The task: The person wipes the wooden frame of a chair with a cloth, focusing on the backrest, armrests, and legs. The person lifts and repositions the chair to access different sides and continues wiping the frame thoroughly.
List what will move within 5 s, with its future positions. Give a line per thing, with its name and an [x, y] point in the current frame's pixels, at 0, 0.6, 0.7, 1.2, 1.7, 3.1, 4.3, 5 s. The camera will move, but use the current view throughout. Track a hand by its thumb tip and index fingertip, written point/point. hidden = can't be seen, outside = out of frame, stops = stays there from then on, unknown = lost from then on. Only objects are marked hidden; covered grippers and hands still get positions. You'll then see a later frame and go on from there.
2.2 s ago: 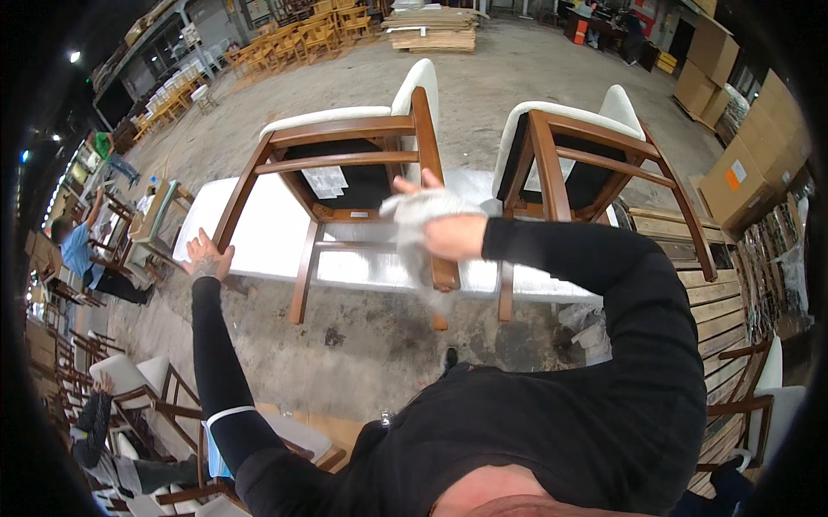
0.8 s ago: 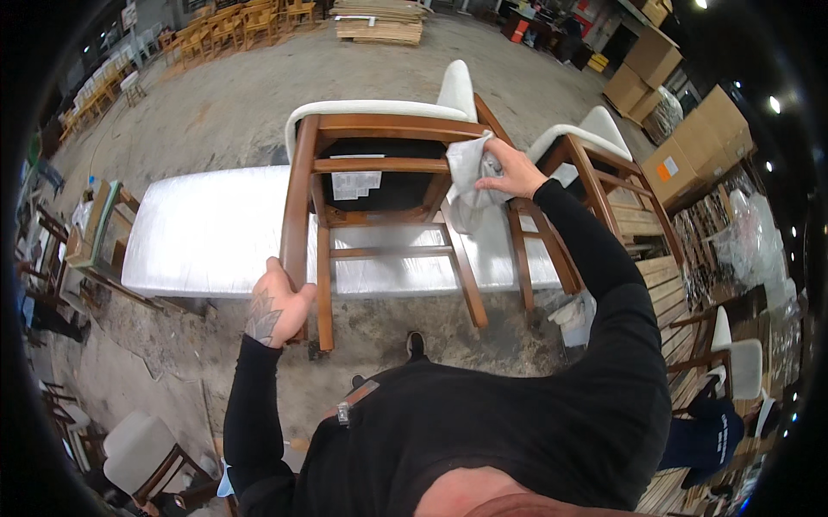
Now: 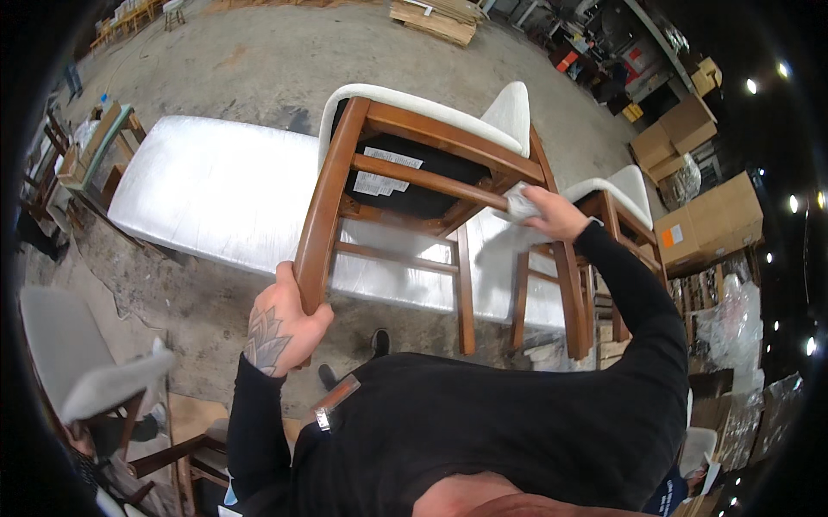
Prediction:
white wiping cloth: [520, 202] [348, 104] [348, 102] [458, 140] [413, 123] [364, 146] [361, 146] [357, 146]
left hand: [319, 306]/[292, 276] [315, 317]/[288, 267] [315, 315]/[288, 263] [314, 314]/[286, 264] [309, 308]/[283, 258] [305, 336]/[280, 280] stops
right hand: [524, 214]/[519, 183] [379, 136]/[357, 99] [367, 124]/[343, 94] [481, 156]/[461, 124] [408, 139]/[421, 117] [350, 143]/[374, 149] [343, 142]/[376, 133] [343, 143]/[371, 136]

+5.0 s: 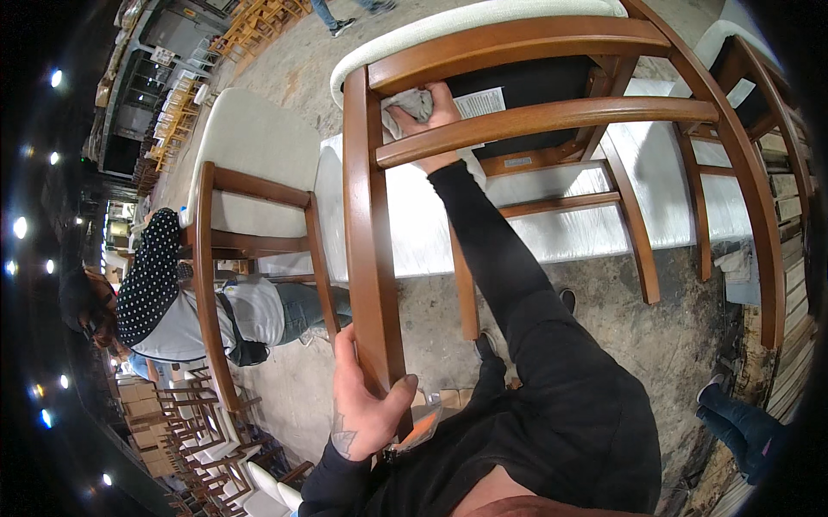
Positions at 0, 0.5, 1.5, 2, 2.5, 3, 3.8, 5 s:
white wiping cloth: [408, 107] [405, 110] [451, 170] [450, 161] [542, 153] [507, 165] [427, 228] [403, 55]
wooden chair with white upholstery: [511, 127] [508, 127] [527, 128] [527, 119] [503, 129] [488, 122] [508, 115] [528, 101]
left hand: [408, 379]/[368, 324] [406, 380]/[364, 324] [398, 385]/[358, 325] [393, 375]/[348, 310] [390, 400]/[338, 334] [388, 403]/[333, 332] [398, 256]/[394, 244] [437, 70]/[409, 67]
right hand: [390, 114]/[416, 87] [386, 110]/[414, 85] [439, 178]/[442, 160] [437, 173]/[437, 153] [554, 168]/[551, 161] [517, 166]/[534, 142] [451, 225]/[450, 215] [458, 38]/[446, 17]

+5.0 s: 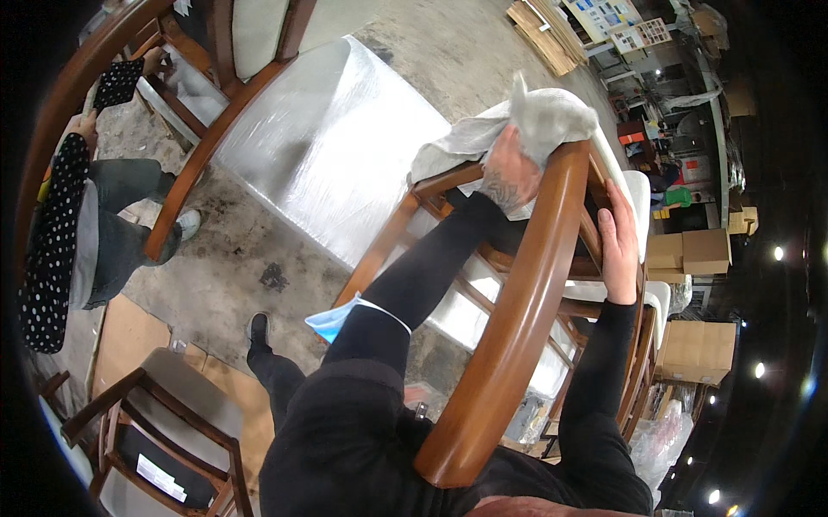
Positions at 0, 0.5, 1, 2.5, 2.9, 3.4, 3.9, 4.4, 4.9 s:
white wiping cloth: [537, 119] [461, 161] [402, 182] [336, 374] [500, 332] [518, 268] [538, 264] [554, 266] [559, 231]
wooden chair with white upholstery: [530, 239] [526, 225] [520, 233] [527, 249] [527, 249] [498, 204] [489, 197] [490, 200] [498, 215]
left hand: [534, 161]/[525, 129] [492, 186]/[485, 157] [427, 194]/[414, 183] [336, 397]/[323, 381] [499, 472]/[481, 421] [398, 369]/[426, 246] [389, 383]/[429, 266] [408, 387]/[439, 273] [411, 402]/[437, 289]
right hand: [604, 212]/[612, 184] [608, 214]/[613, 185] [606, 214]/[612, 186] [552, 287]/[572, 249] [498, 329]/[501, 317] [505, 260]/[528, 271] [535, 259]/[548, 269] [553, 255]/[571, 262] [534, 225]/[561, 233]

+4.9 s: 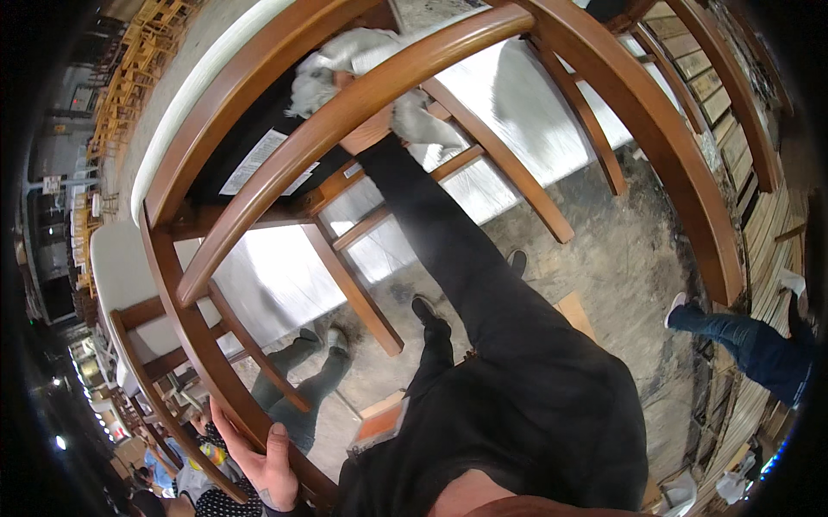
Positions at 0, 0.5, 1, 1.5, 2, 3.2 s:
white wiping cloth: [343, 71] [340, 96] [400, 130] [403, 149] hidden [499, 158]
wooden chair with white upholstery: [317, 149] [320, 156] [301, 157] [312, 156] [343, 147] [331, 146]
left hand: [274, 427]/[212, 395] [288, 440]/[222, 390] [291, 447]/[228, 392] [286, 448]/[224, 394] [286, 448]/[218, 408] [276, 446]/[214, 404]
right hand: [327, 111]/[344, 70] [365, 106]/[349, 89] [408, 140]/[406, 132] [424, 170]/[410, 146] [429, 100]/[431, 86] [500, 176]/[503, 145]

